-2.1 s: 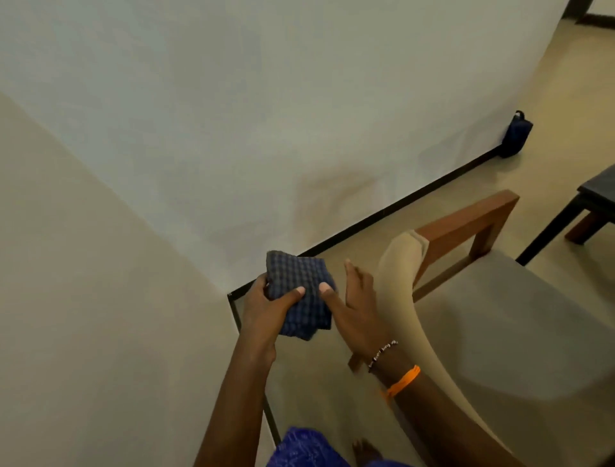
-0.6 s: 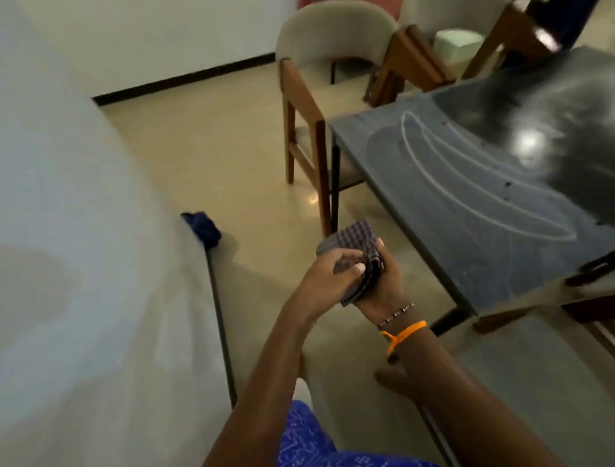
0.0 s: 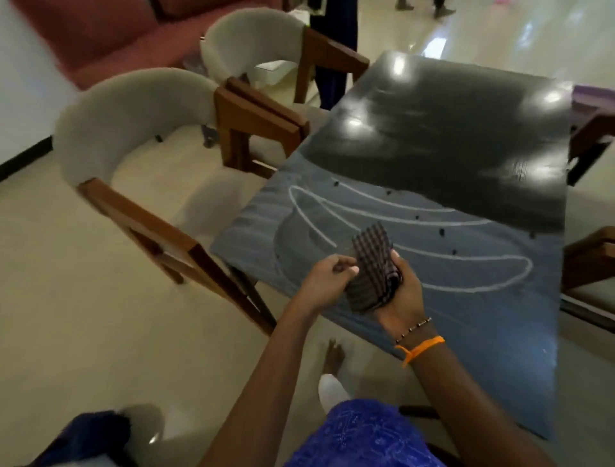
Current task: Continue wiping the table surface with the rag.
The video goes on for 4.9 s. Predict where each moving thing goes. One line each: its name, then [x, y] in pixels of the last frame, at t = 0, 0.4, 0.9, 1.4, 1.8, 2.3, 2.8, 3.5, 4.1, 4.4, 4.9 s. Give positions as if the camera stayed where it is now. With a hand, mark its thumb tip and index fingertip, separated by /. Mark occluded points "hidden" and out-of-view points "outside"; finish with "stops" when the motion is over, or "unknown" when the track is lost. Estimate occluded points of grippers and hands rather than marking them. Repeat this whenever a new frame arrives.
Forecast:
blue checkered rag: [372, 269] [400, 167] [337, 169] [332, 124] [335, 116] [303, 156] [419, 197] [349, 195] [312, 197] [276, 197] [354, 237]
left hand: [355, 266]/[356, 261] [357, 198]/[359, 199] [302, 162]/[306, 150] [292, 152]/[296, 142] [287, 155]/[297, 145] [279, 165]/[281, 155] [283, 172]/[284, 154] [258, 176]/[268, 184] [247, 174]/[265, 188] [227, 186]/[253, 202] [229, 191]/[253, 202]
right hand: [388, 255]/[363, 247] [384, 169]/[402, 156] [319, 169]/[334, 156] [319, 123]/[327, 111] [323, 114]/[332, 103] [290, 163]/[298, 146] [406, 191]/[428, 183] [331, 198]/[344, 182] [293, 199]/[311, 182] [261, 203]/[272, 184] [339, 230]/[363, 218]

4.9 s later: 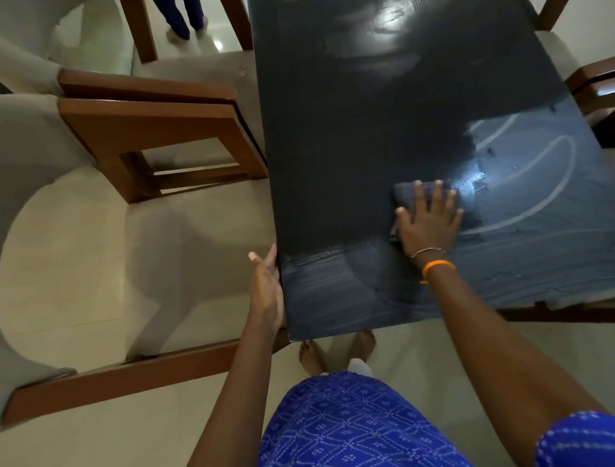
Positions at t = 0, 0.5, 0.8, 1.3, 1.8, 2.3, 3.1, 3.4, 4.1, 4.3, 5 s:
blue checkered rag: [424, 210] [340, 248] [465, 240] [299, 303] [450, 295] [443, 296] outside [538, 258] [603, 214] [492, 232] [586, 180]
left hand: [253, 254]/[279, 242] [256, 280]/[287, 271] [255, 282]/[285, 272] [231, 295]/[262, 288] [351, 285]/[351, 265] [386, 274]/[398, 267] [519, 241]/[528, 237] [484, 239]/[491, 230] [500, 220]/[489, 211] [488, 214]/[480, 202] [480, 188]/[462, 181]
right hand: [400, 212]/[418, 184] [327, 264]/[324, 230] [447, 241]/[461, 215] [279, 330]/[277, 288] [442, 309]/[437, 276] [412, 301]/[433, 273] outside [510, 270]/[519, 234] [574, 212]/[593, 184] [467, 255]/[462, 219] [556, 184]/[574, 154]

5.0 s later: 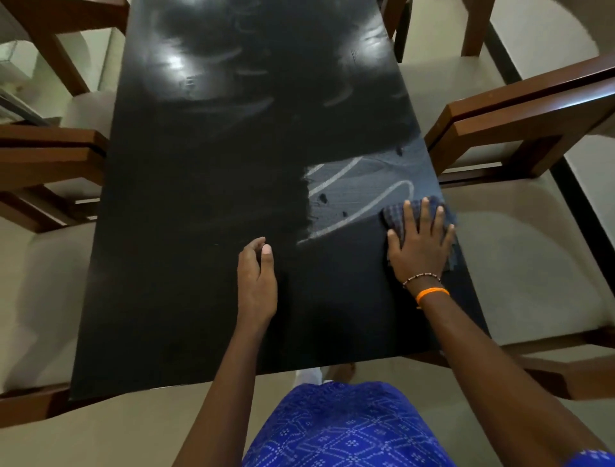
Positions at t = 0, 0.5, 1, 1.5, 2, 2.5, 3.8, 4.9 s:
blue checkered rag: [419, 229] [246, 233] [422, 204] [225, 220] [416, 170] [265, 171] [364, 104] [380, 84]
left hand: [264, 245]/[263, 234] [201, 250]/[203, 238] [265, 238]/[248, 226] [195, 223]/[190, 213] [264, 201]/[247, 187] [241, 172]/[231, 165] [244, 144]/[234, 140] [236, 131]/[214, 133]
right hand: [391, 232]/[408, 201] [228, 252]/[217, 230] [400, 201]/[412, 174] [201, 250]/[190, 224] [398, 173]/[408, 149] [241, 189]/[233, 168] [352, 112]/[353, 93] [361, 84]/[376, 67]

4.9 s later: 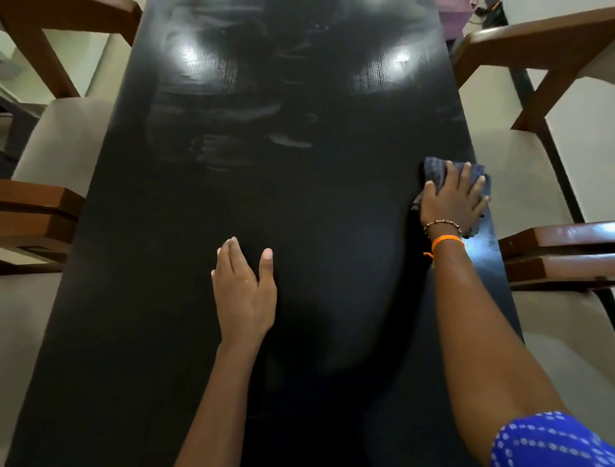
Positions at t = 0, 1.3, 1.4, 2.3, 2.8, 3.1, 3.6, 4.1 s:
blue checkered rag: [454, 191] [466, 218] [458, 224] [453, 305] [287, 342] [236, 400] [527, 446] [213, 454]
left hand: [265, 252]/[231, 235] [254, 287]/[232, 263] [250, 293]/[228, 268] [242, 389]/[197, 347] [184, 436]/[154, 391] outside/[123, 430] outside outside
right hand: [429, 186]/[451, 166] [446, 220]/[464, 194] [430, 221]/[456, 196] [435, 314]/[444, 278] [249, 365]/[260, 317] [212, 450]/[212, 398] [512, 460]/[539, 423] outside/[175, 430]

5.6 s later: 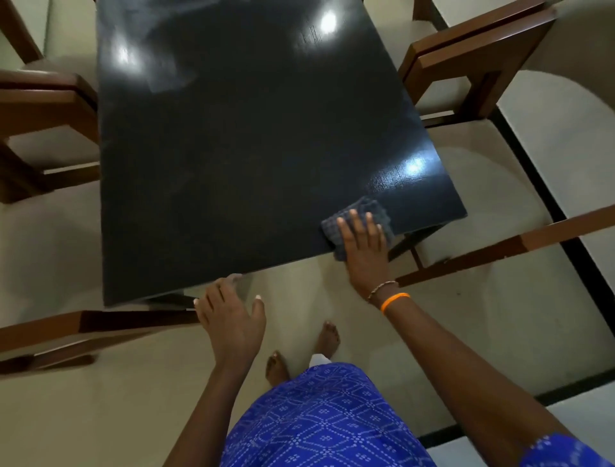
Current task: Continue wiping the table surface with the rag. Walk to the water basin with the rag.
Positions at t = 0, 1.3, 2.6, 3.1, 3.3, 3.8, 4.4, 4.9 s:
blue checkered rag: [357, 227] [357, 226] outside outside outside outside outside outside
left hand: [257, 298]/[237, 278] [311, 270]/[301, 242] outside outside outside outside outside outside
right hand: [353, 258]/[345, 224] [368, 249]/[341, 223] outside outside outside outside outside outside

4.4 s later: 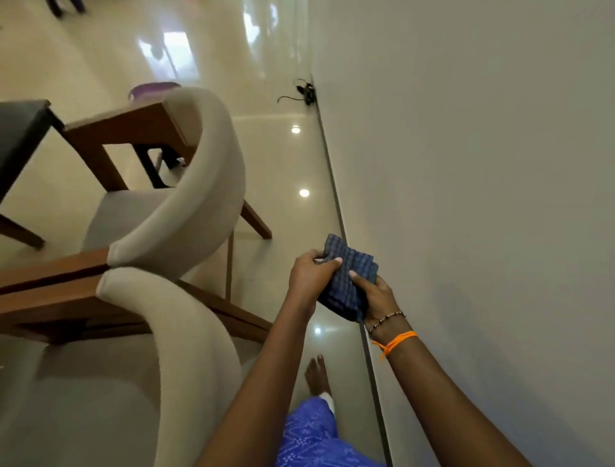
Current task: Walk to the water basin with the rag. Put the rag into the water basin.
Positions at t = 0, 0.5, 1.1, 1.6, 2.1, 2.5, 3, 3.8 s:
blue checkered rag: [346, 277] [293, 143] [234, 70] [190, 33] [157, 24] [101, 26] [33, 51] [100, 64]
left hand: [339, 258]/[331, 254] [283, 125]/[275, 129] [222, 60]/[215, 69] [184, 29]/[182, 34] [145, 17]/[150, 26] [85, 20]/[95, 31] [24, 47]/[31, 55] [100, 54]/[101, 59]
right hand: [348, 276]/[349, 271] [295, 137]/[293, 140] [232, 68]/[232, 72] [191, 29]/[188, 33] [154, 17]/[154, 25] [95, 22]/[96, 29] [26, 47]/[28, 57] [96, 69]/[103, 77]

